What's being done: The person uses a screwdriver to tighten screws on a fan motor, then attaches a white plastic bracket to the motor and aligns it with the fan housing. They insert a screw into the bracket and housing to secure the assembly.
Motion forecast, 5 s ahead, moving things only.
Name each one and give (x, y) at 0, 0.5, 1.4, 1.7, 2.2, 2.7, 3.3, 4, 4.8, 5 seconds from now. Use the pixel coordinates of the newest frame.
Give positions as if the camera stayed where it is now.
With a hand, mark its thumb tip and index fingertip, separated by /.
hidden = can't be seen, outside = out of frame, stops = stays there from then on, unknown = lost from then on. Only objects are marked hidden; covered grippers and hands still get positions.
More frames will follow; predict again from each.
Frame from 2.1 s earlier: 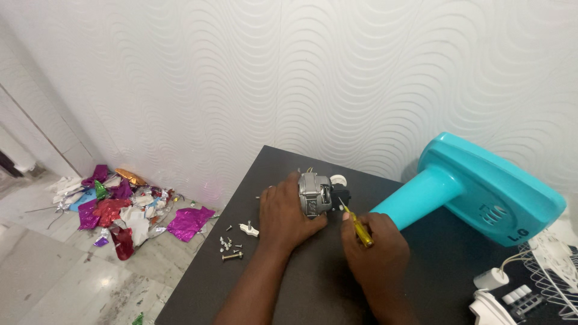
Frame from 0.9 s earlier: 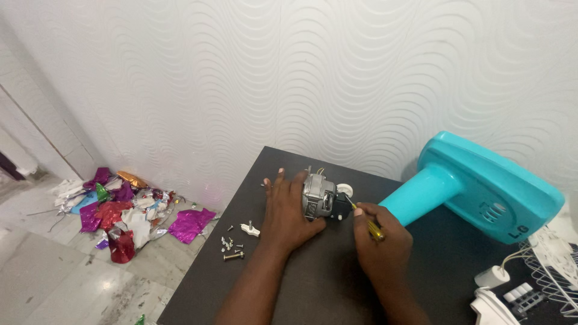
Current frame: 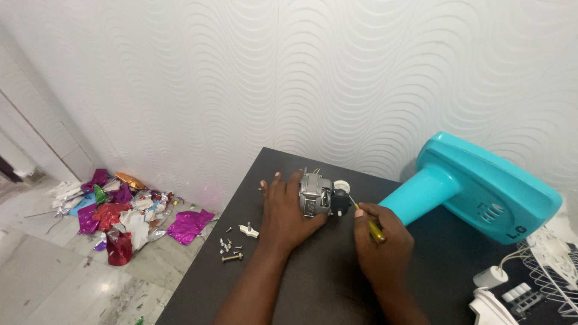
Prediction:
yellow-handled screwdriver: (371, 227) (359, 231) (333, 237) stops
left hand: (325, 216)/(299, 170) (319, 210)/(291, 165) (323, 210)/(298, 165) (328, 208)/(304, 167) (329, 207)/(308, 173) (329, 210)/(314, 176) (326, 211)/(321, 187) (332, 214)/(332, 198) (438, 245)/(436, 225) (453, 244)/(433, 227)
right hand: (361, 212)/(364, 206) (342, 218)/(347, 215) (316, 250)/(329, 224) (315, 251)/(329, 225) (315, 252)/(330, 227) (316, 254)/(329, 229) (318, 254)/(326, 225) (431, 211)/(422, 227) (437, 218)/(426, 233) (437, 221)/(431, 238)

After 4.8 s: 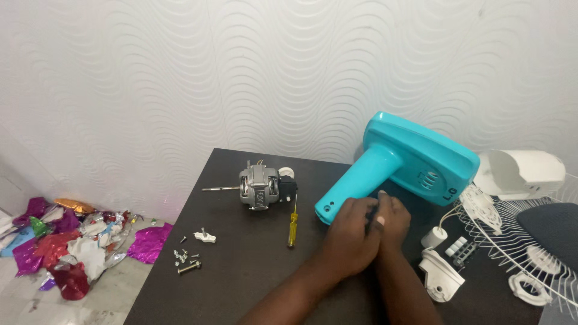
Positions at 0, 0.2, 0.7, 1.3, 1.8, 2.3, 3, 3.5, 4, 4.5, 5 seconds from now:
white plastic pin with knob head: hidden hidden hidden hidden hidden hidden hidden (453, 262) (447, 258) (462, 258) (451, 234)
white plastic bracket: (440, 275) (440, 275) (440, 275) (440, 275) (440, 275) (440, 275) (427, 272) (420, 266) (415, 251) stops
left hand: (379, 218)/(376, 201) (394, 215)/(377, 203) (398, 215)/(381, 212) (392, 209)/(388, 218) (393, 209)/(394, 213) (394, 216)/(394, 211) (406, 237)/(402, 225) (412, 253)/(415, 233) (401, 236)/(404, 221) (401, 237)/(404, 223) (407, 232)/(407, 218)
right hand: (383, 194)/(376, 209) (384, 197)/(381, 214) (386, 199)/(383, 215) (395, 201)/(387, 218) (405, 199)/(397, 216) (437, 204)/(432, 215) (475, 242)/(463, 252) (506, 248)/(497, 253) (454, 265)/(458, 258) (449, 266)/(460, 264) (445, 244)/(461, 239)

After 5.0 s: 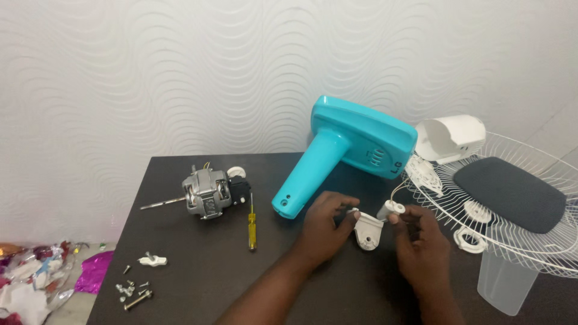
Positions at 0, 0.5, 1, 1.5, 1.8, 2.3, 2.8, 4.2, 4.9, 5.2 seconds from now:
white plastic pin with knob head: (395, 209) (377, 210) (327, 191) (305, 186) (307, 186) (297, 190) (265, 198) (239, 207) stops
left hand: (358, 214)/(356, 200) (368, 222)/(363, 204) (338, 193)/(331, 190) (318, 186)/(310, 185) (321, 187)/(311, 186) (308, 195)/(297, 193) (273, 202)/(262, 199) (229, 193)/(216, 167) (231, 185)/(216, 168) (232, 185)/(215, 170)
right hand: (393, 218)/(406, 211) (379, 217)/(383, 205) (342, 197)/(341, 186) (322, 188)/(319, 181) (318, 194)/(323, 183) (306, 200)/(310, 191) (292, 213)/(295, 195) (245, 215)/(251, 204) stops

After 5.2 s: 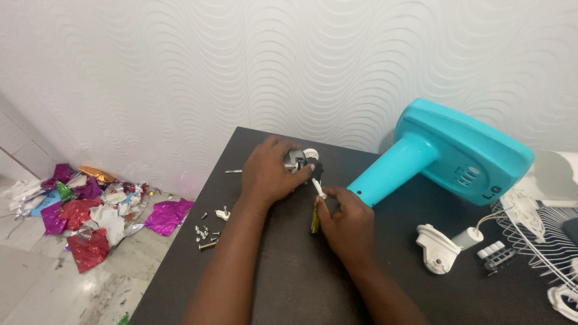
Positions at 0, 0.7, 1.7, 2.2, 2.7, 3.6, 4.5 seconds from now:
right hand: (318, 199)/(327, 189) (321, 194)/(325, 188) (317, 198)/(329, 206) (316, 198)/(328, 191) (317, 198)/(327, 187) (318, 198)/(331, 179) (320, 199)/(330, 182)

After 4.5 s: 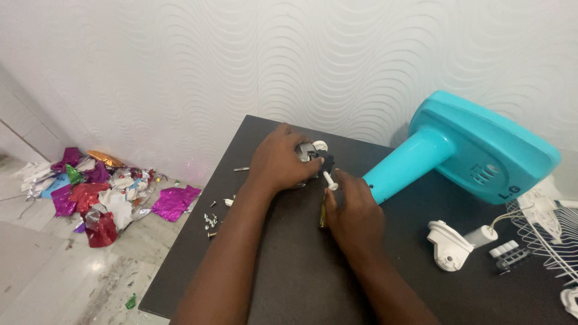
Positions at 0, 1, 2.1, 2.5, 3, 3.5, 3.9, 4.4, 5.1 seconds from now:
grey metal fan motor: (306, 159) (305, 159) (305, 160) (304, 160) (303, 162) (303, 162) (303, 162) (303, 163) (299, 168)
right hand: (327, 191)/(338, 174) (326, 190)/(340, 177) (324, 193)/(340, 195) (324, 196)/(340, 194) (323, 194)/(340, 194) (324, 193)/(338, 195) (327, 196)/(338, 189) (323, 191)/(336, 192) (322, 188)/(336, 174)

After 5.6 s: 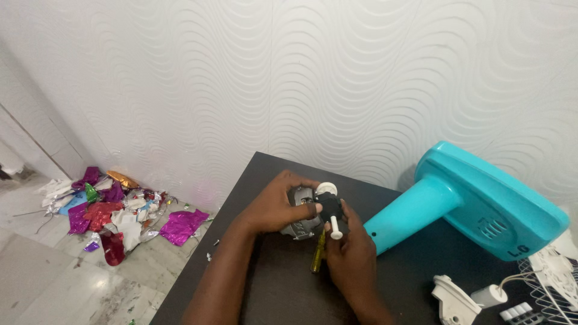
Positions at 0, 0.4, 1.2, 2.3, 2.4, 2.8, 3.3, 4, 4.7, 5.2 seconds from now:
grey metal fan motor: (305, 210) (310, 210) (314, 212) (305, 188) (305, 188) (314, 187) (317, 187) (323, 190) (328, 190) (328, 189)
white plastic pin with knob head: (335, 227) (334, 235) (329, 245) (333, 211) (334, 211) (345, 206) (347, 206) (339, 209) (336, 210) (331, 213)
left hand: (319, 211)/(317, 188) (320, 219)/(319, 187) (314, 237)/(335, 191) (311, 207)/(311, 171) (313, 207)/(311, 171) (327, 203)/(318, 169) (331, 200)/(317, 170) (334, 212)/(310, 176) (322, 216)/(308, 180) (322, 208)/(309, 180)
right hand: (328, 227)/(344, 202) (327, 230)/(341, 204) (336, 233)/(354, 203) (336, 224)/(337, 215) (335, 224)/(338, 214) (345, 219)/(350, 208) (347, 216)/(353, 208) (340, 217)/(349, 209) (336, 218)/(346, 209) (329, 225)/(341, 211)

